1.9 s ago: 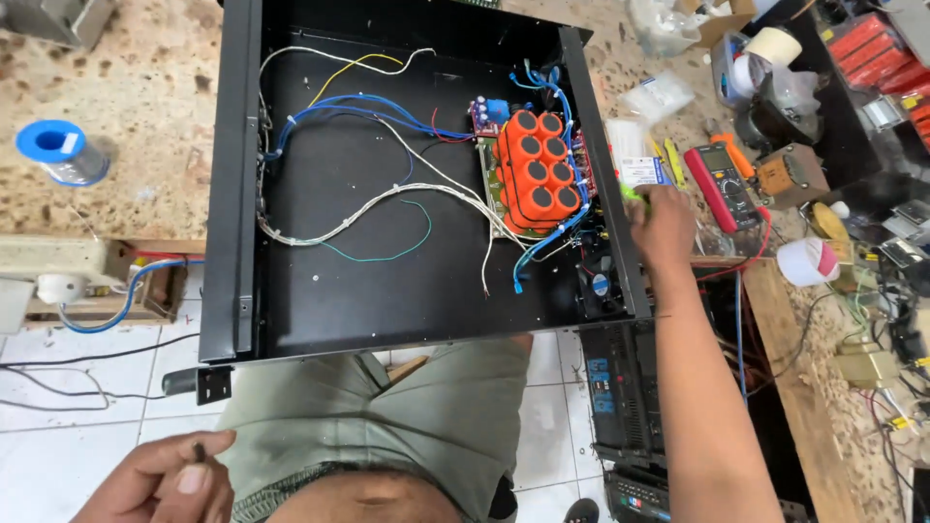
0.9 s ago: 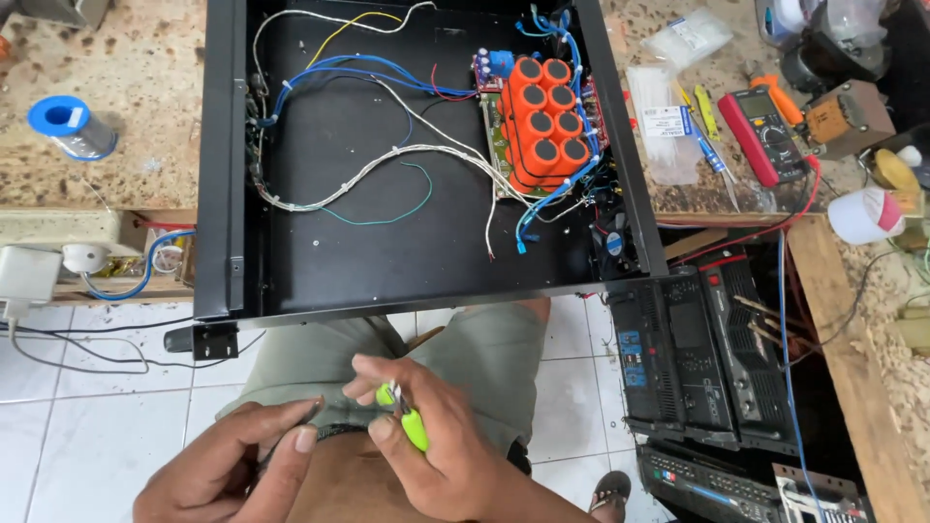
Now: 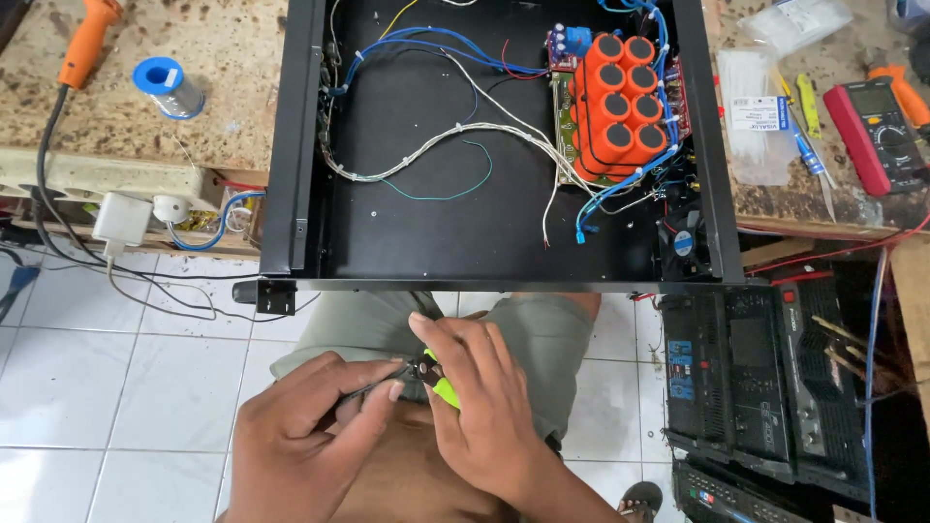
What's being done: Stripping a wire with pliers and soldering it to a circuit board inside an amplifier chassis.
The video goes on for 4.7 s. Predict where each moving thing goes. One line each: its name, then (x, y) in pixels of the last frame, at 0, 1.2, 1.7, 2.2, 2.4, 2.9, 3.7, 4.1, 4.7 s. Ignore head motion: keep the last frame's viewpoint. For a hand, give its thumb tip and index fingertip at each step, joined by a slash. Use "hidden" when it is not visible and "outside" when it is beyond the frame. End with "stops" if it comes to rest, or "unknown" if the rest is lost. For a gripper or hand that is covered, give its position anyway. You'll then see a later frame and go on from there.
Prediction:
green-handled cutting pliers: (436, 379) (426, 408) (421, 398) (421, 422) (422, 401) (468, 366) (492, 443) (491, 411) (506, 405)
black insulated wire: (381, 381) (375, 392) (386, 395) (382, 395) (390, 398) (418, 432) (425, 413) (427, 396) (434, 394)
left hand: (392, 387)/(398, 369) (378, 403)/(386, 387) (384, 396)/(381, 433) (376, 397)/(383, 433) (382, 396)/(376, 433) (399, 421)/(405, 465) (414, 424)/(437, 419) (398, 395)/(411, 390) (394, 395)/(405, 386)
right hand: (437, 385)/(417, 319) (405, 407)/(400, 406) (439, 410)/(410, 347) (401, 425)/(394, 427) (431, 413)/(407, 353) (481, 363)/(451, 334) (438, 410)/(435, 411) (446, 394)/(445, 392) (471, 382)/(469, 384)

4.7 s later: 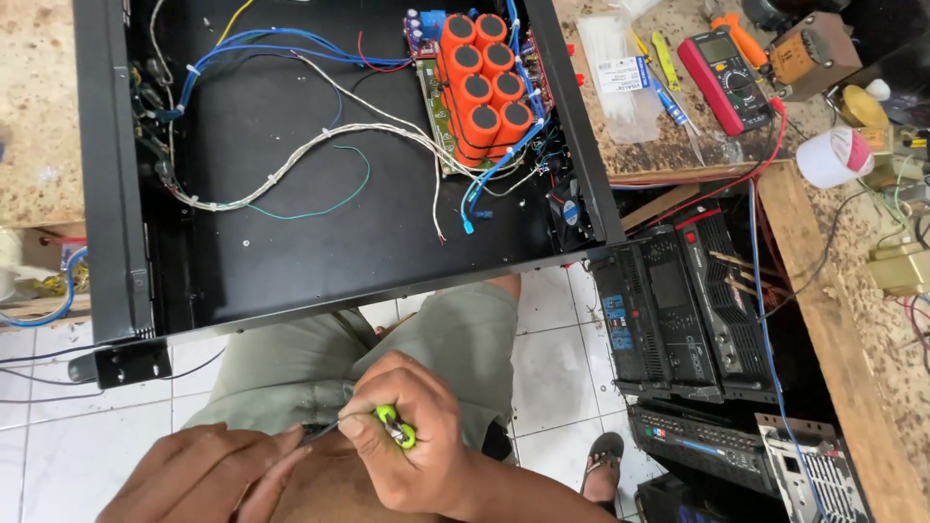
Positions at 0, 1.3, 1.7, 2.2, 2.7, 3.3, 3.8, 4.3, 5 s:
green-handled cutting pliers: (395, 427) (342, 402) (334, 407) (328, 413) (317, 448) (311, 471) (642, 381) (741, 90) (289, 441)
black insulated wire: (321, 433) (314, 386) (319, 387) (317, 391) (319, 420) (144, 386) (252, 379) (315, 376) (210, 435)
left hand: (284, 443)/(293, 430) (286, 431)/(303, 403) (290, 426)/(301, 400) (287, 429)/(300, 405) (287, 432)/(303, 409) (161, 411)/(187, 400) unknown
right hand: (350, 413)/(353, 415) (341, 410)/(317, 360) (345, 418)/(313, 363) (342, 419)/(313, 382) (308, 449)/(304, 414) (295, 495)/(276, 463) (579, 319)/(568, 331) (711, 96)/(727, 100) (288, 429)/(244, 383)

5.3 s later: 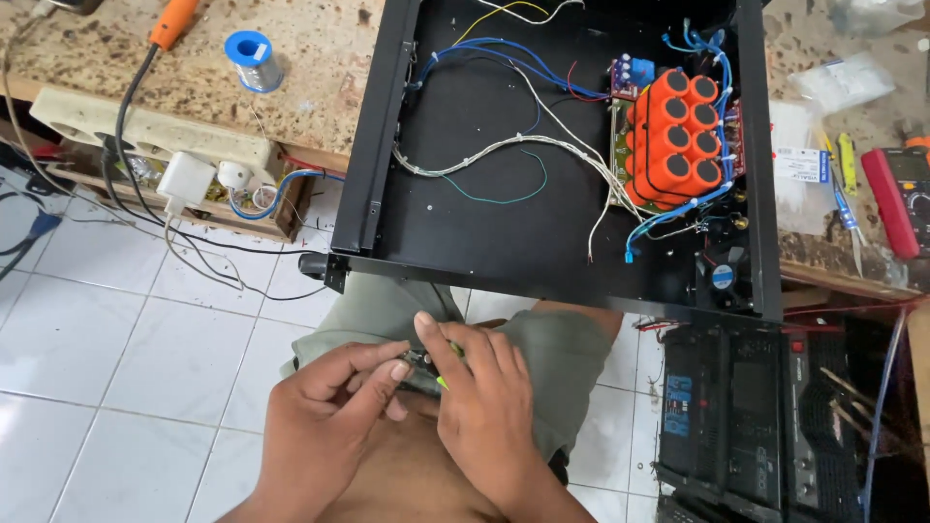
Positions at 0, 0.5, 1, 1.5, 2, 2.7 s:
green-handled cutting pliers: (436, 363) (434, 364) (440, 394) (440, 376) (456, 405) (476, 409)
black insulated wire: (404, 356) (403, 361) (412, 368) (415, 370) (424, 377) (460, 393)
left hand: (399, 368)/(405, 350) (395, 371)/(412, 354) (407, 384)/(399, 371) (404, 380)/(411, 380) (411, 386)/(409, 400) (451, 397)/(447, 434)
right hand: (460, 369)/(423, 320) (461, 364)/(416, 322) (422, 391)/(418, 386) (464, 375)/(433, 326) (438, 407)/(421, 388) (440, 394)/(449, 344)

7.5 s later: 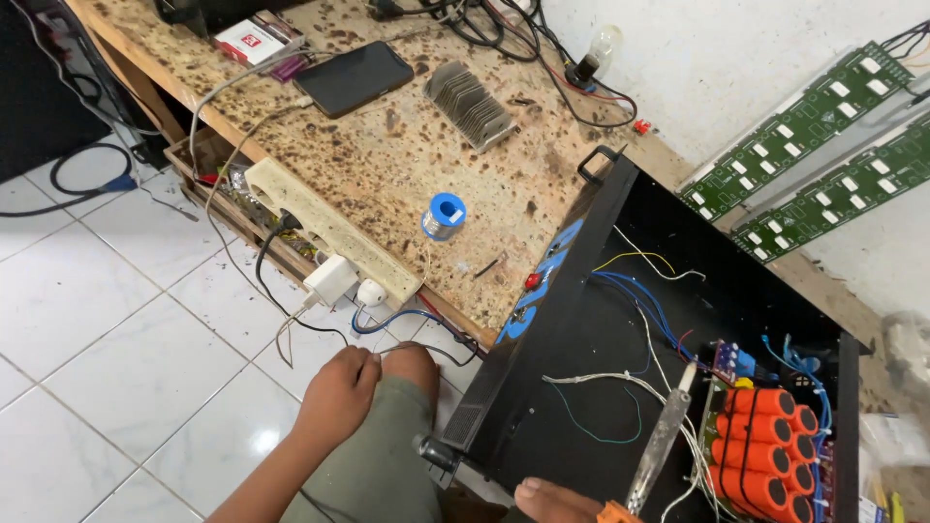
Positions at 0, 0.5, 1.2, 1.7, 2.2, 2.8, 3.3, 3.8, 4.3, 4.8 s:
black insulated wire: (487, 267) (487, 267) (487, 267) (487, 267) (487, 267) (491, 267) (437, 256) stops
orange soldering iron: (631, 503) (478, 483) (594, 498) (572, 490) (616, 408) (674, 300) (636, 302) (563, 301) (552, 299) (550, 297)
thin strand of solder: (385, 350) (387, 434) (397, 414) (405, 409) (421, 327) (392, 253) (399, 254) (407, 256) (403, 263) (431, 295)
left hand: (373, 356)/(366, 385) (382, 417)/(395, 419) (419, 443)/(418, 443) (425, 433)/(401, 392) (404, 332)/(412, 323) (484, 281)/(467, 278) (419, 256)/(413, 257) (398, 249)/(398, 252) (401, 267)/(386, 281) (417, 286)/(406, 293)
right hand: (523, 519)/(512, 482) outside/(381, 500) (478, 484)/(466, 482) (439, 463)/(449, 482) unknown

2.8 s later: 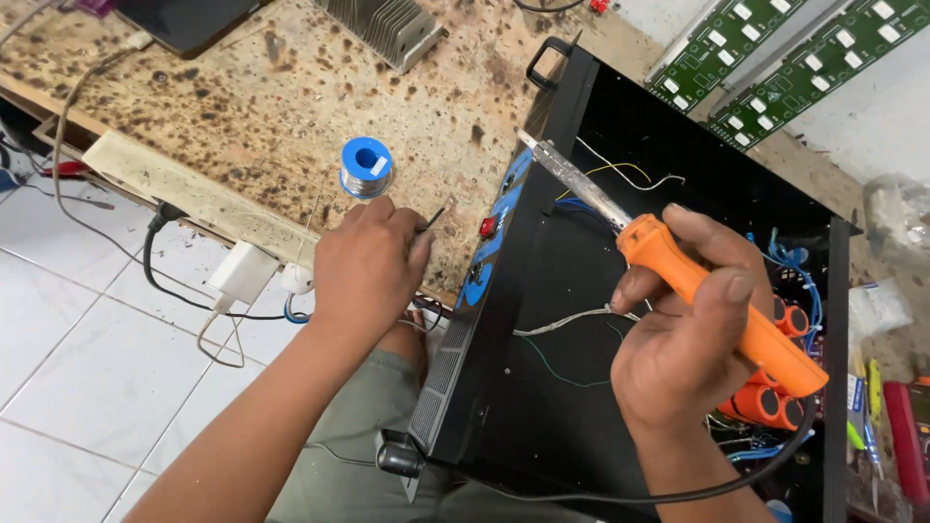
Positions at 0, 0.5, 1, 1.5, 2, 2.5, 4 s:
black insulated wire: (434, 219) (362, 221) stops
orange soldering iron: (654, 247) (606, 255) (514, 266) (503, 261) (500, 259) stops
thin strand of solder: (310, 225) (315, 228) (322, 231) (320, 239) (365, 270) (363, 263) (349, 243)
left hand: (431, 238)/(410, 238) (340, 225)/(333, 227) (307, 224)/(309, 228) (319, 244)/(303, 266) (344, 263)/(332, 275) (349, 264)/(336, 275) (346, 259)/(341, 267)
right hand: (734, 277)/(673, 218) (659, 279)/(619, 232) (528, 267)/(522, 265) (514, 254)/(504, 259) (502, 254)/(497, 255) (491, 256)/(489, 251) (489, 257)/(486, 253)

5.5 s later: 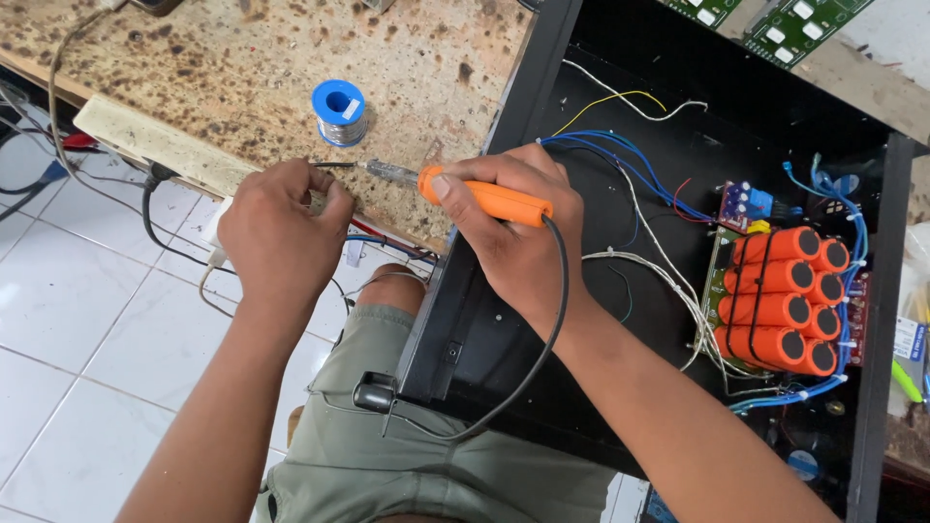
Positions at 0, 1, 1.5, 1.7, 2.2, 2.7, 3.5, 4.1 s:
left hand: (331, 198)/(327, 206) (337, 192)/(331, 205) (338, 184)/(333, 197) (342, 184)/(332, 195) (337, 190)/(322, 194) (336, 189)/(321, 195) (330, 184)/(316, 189) (337, 184)/(327, 189)

